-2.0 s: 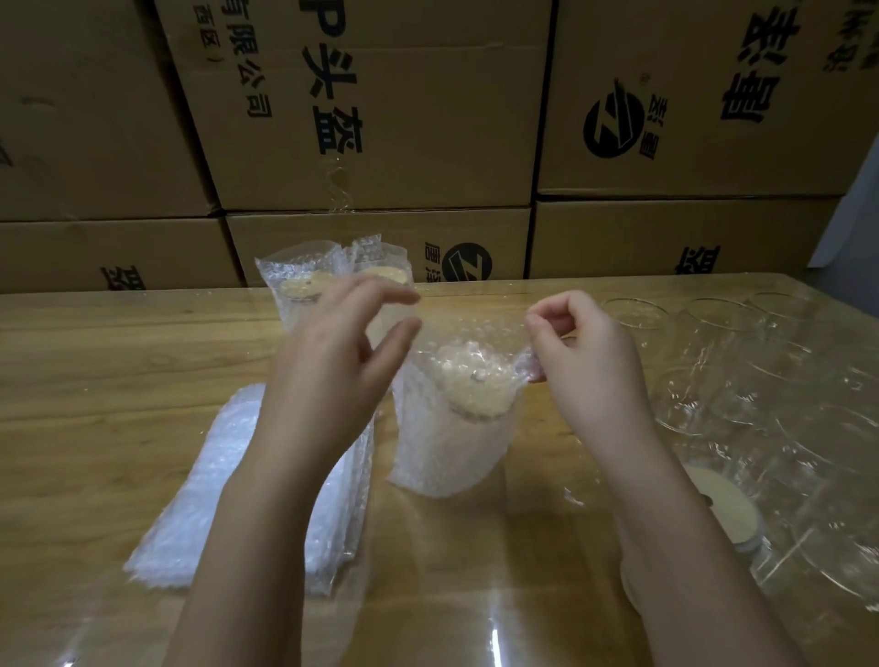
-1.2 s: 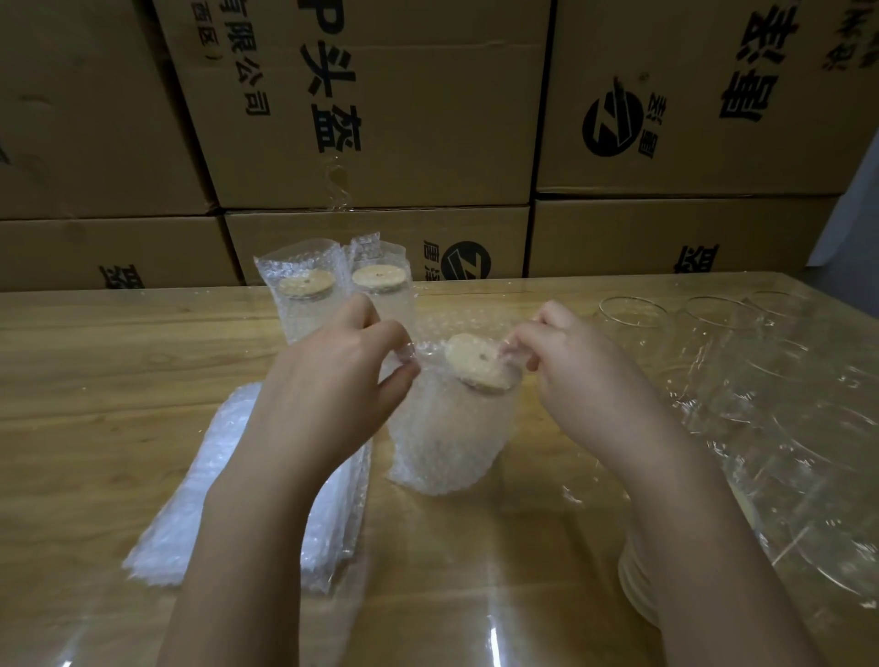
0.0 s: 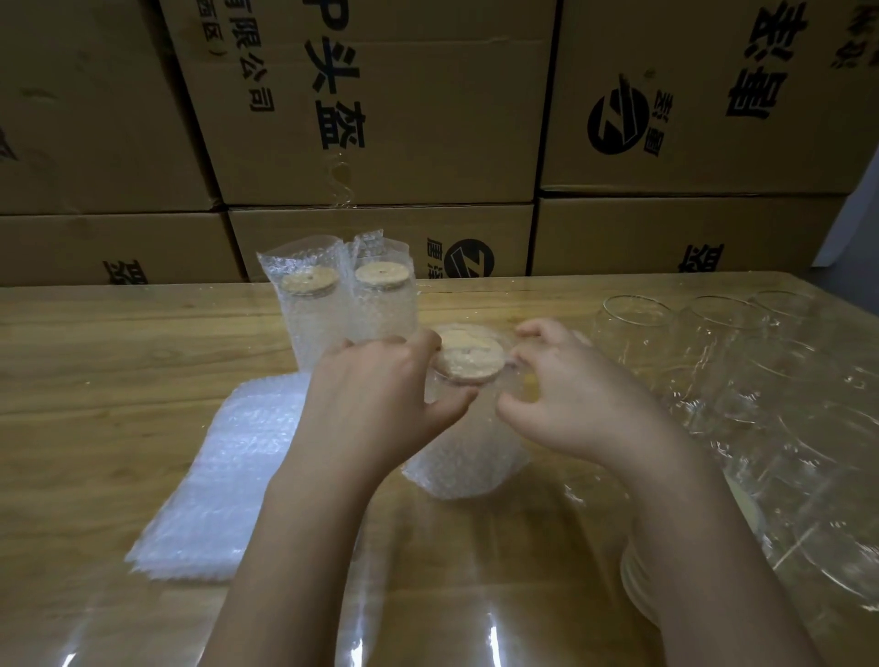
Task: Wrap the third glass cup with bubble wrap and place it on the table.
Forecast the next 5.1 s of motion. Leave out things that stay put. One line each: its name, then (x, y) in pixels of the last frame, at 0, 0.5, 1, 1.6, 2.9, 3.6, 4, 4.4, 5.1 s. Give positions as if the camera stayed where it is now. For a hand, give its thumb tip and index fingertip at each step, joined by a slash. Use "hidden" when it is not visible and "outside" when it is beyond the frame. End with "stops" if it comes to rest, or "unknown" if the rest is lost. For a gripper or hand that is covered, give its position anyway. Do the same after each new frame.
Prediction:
bubble-wrapped glass cup with wooden lid: (467, 413) (463, 412) (464, 416) (466, 413) (467, 403) (472, 389) (462, 310) stops
left hand: (483, 375)/(442, 339) (469, 368)/(441, 329) (411, 377)/(411, 346) (389, 320)/(395, 327) (479, 442)/(455, 370) (493, 412)/(450, 349) (489, 309)/(413, 288) (488, 314)/(409, 290) (476, 388)/(489, 347)
right hand: (489, 383)/(495, 346) (461, 369)/(479, 340) (510, 343)/(513, 356) (540, 318)/(534, 330) (473, 333)/(538, 273) (508, 389)/(499, 371) (526, 383)/(513, 380) (521, 384)/(503, 385) (524, 388)/(505, 391)

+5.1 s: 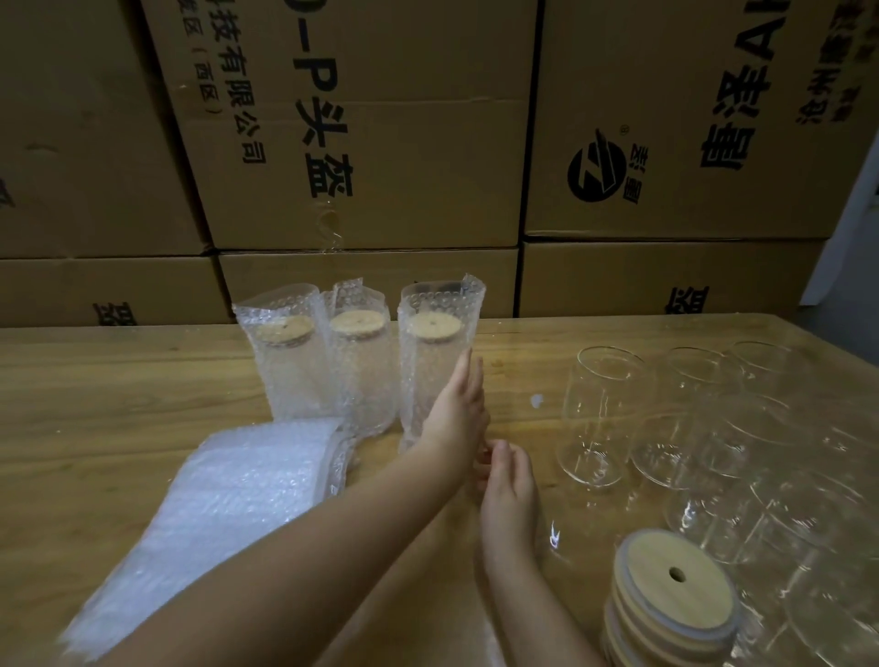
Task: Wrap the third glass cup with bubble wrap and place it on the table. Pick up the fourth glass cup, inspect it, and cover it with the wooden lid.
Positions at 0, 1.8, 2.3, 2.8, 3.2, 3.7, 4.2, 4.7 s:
clear glass cup: (600, 417) (600, 417) (600, 417) (553, 426) (446, 458) (460, 456) (434, 462) (422, 456)
left hand: (454, 439)/(468, 395) (462, 523)/(466, 489) (583, 421)/(584, 358) (536, 429)/(525, 427) (444, 456)/(429, 439) (411, 478)/(421, 467) (387, 470)/(390, 454) (380, 467)/(351, 438)
right hand: (501, 442)/(481, 445) (445, 470)/(431, 461) unknown

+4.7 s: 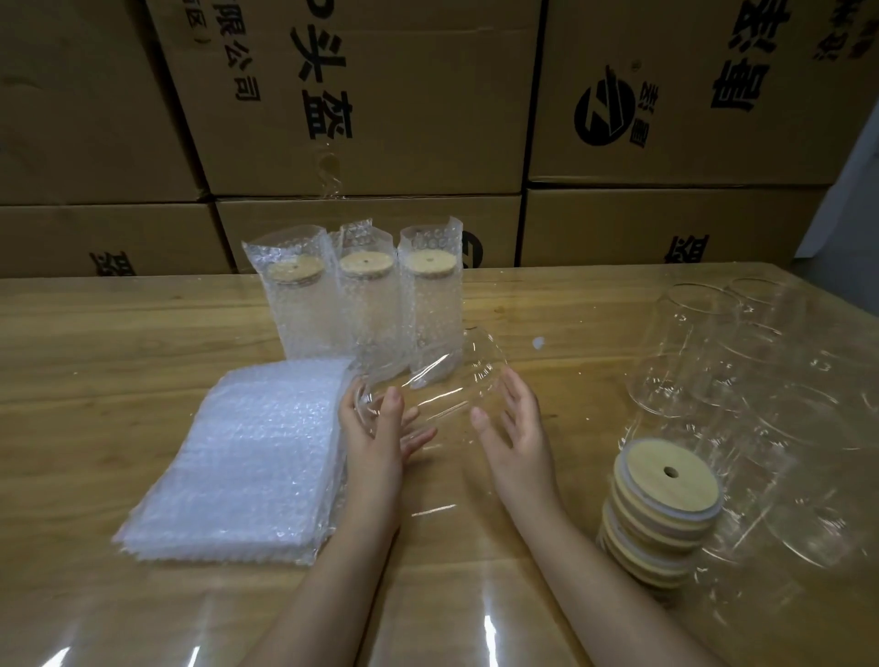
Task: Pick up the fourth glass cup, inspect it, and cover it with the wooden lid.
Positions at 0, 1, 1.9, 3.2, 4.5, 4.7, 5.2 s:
clear glass cup: (434, 385) (419, 396) (423, 412) (431, 417) (435, 417) (443, 416) (448, 415)
left hand: (396, 393)/(365, 371) (369, 381)/(364, 361) (376, 383)/(367, 374) (399, 391)/(369, 367) (389, 388)/(373, 366) (396, 390)/(383, 364) (409, 383)/(407, 382)
right hand: (470, 411)/(499, 363) (501, 396)/(485, 364) (510, 397)/(476, 399) (497, 399)/(499, 363) (477, 406)/(490, 370) (474, 405)/(497, 380) (495, 397)/(504, 376)

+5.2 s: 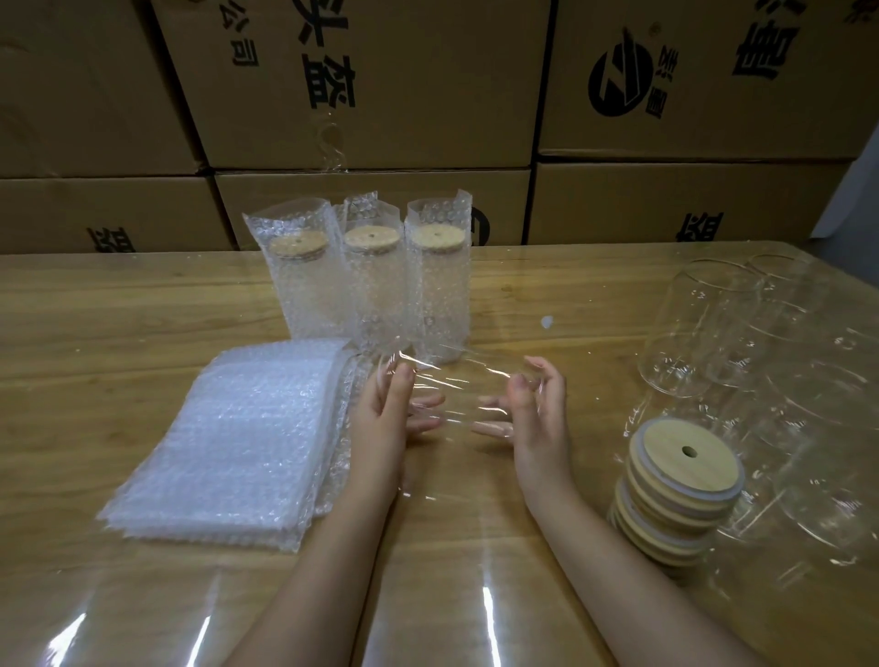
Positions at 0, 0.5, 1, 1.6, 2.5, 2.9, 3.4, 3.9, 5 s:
clear glass cup: (459, 393) (462, 391) (469, 386) (478, 393) (474, 383) (460, 386) (462, 381) (434, 388) (461, 395)
left hand: (418, 361)/(416, 361) (410, 366)/(403, 348) (434, 376)/(408, 336) (446, 423)/(458, 351) (492, 396)/(434, 333) (450, 371)/(414, 320) (494, 405)/(498, 356) (423, 365)/(459, 365) (503, 411)/(481, 339)
right hand: (508, 375)/(516, 354) (501, 380)/(515, 359) (519, 370)/(529, 359) (541, 369)/(532, 351) (508, 365)/(479, 349) (466, 397)/(496, 342) (487, 390)/(499, 345) (422, 436)/(400, 426) (497, 374)/(468, 353)

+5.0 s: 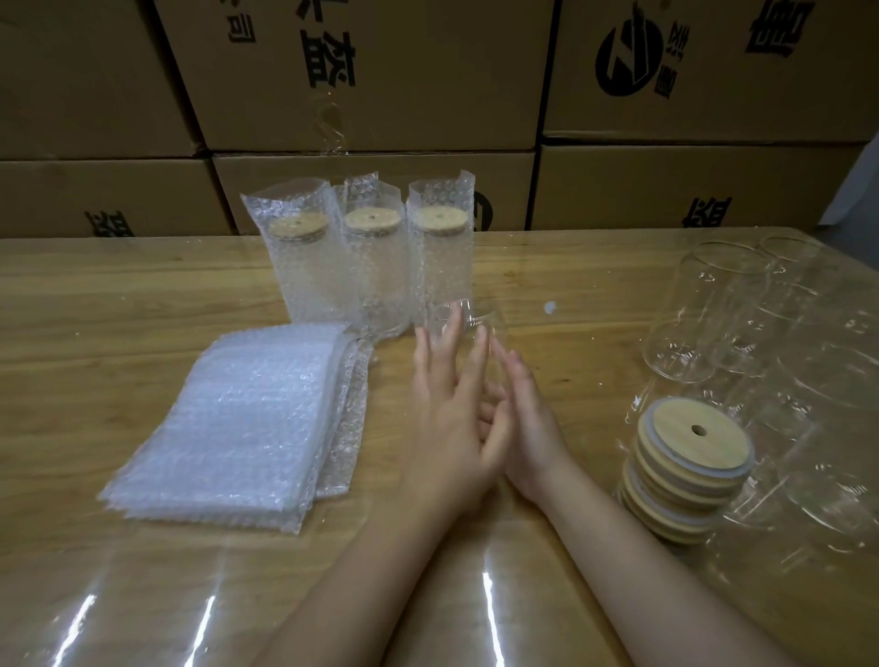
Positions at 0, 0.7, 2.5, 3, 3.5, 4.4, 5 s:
clear glass cup: (463, 378) (457, 388) (458, 358) (463, 356) (469, 353) (471, 359) (469, 362)
round wooden lid with hole: (699, 432) (699, 432) (699, 432) (600, 348) (505, 267) (466, 288) (470, 296)
left hand: (506, 394)/(484, 322) (475, 366)/(435, 326) (545, 405)/(512, 329) unknown
right hand: (499, 357)/(470, 337) (468, 373)/(501, 322) (455, 367)/(493, 327) unknown

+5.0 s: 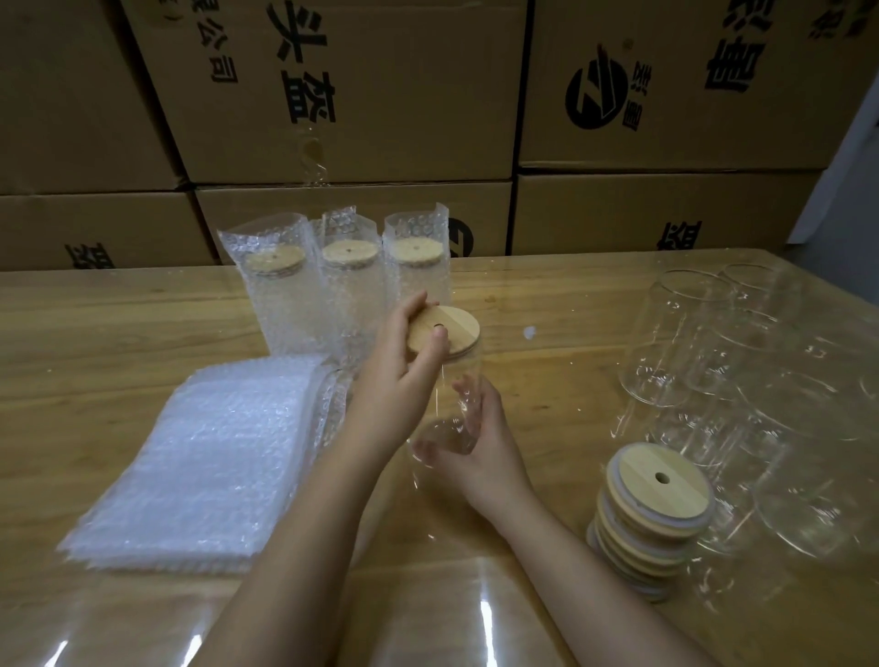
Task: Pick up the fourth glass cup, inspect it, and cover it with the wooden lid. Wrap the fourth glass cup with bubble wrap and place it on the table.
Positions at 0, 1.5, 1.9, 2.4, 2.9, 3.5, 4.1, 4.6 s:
clear glass cup: (445, 393) (441, 396) (439, 395) (437, 394) (435, 393) (433, 402) (422, 401) (422, 401)
bubble wrap bag: (209, 458) (209, 458) (209, 458) (209, 458) (205, 461) (259, 341) (292, 298) (335, 227)
left hand: (449, 331)/(429, 285) (470, 350)/(469, 314) (478, 365)/(410, 294) (478, 442)/(421, 372) (292, 413)/(273, 400) (289, 316)/(286, 324) (286, 282)/(313, 295) (405, 290)/(383, 270)
right hand: (408, 448)/(454, 377) (401, 450)/(455, 373) (409, 457)/(450, 373) (416, 448)/(455, 372) (408, 457)/(453, 372) (435, 415)/(476, 362) (395, 307)/(407, 250) (414, 279)/(423, 293)

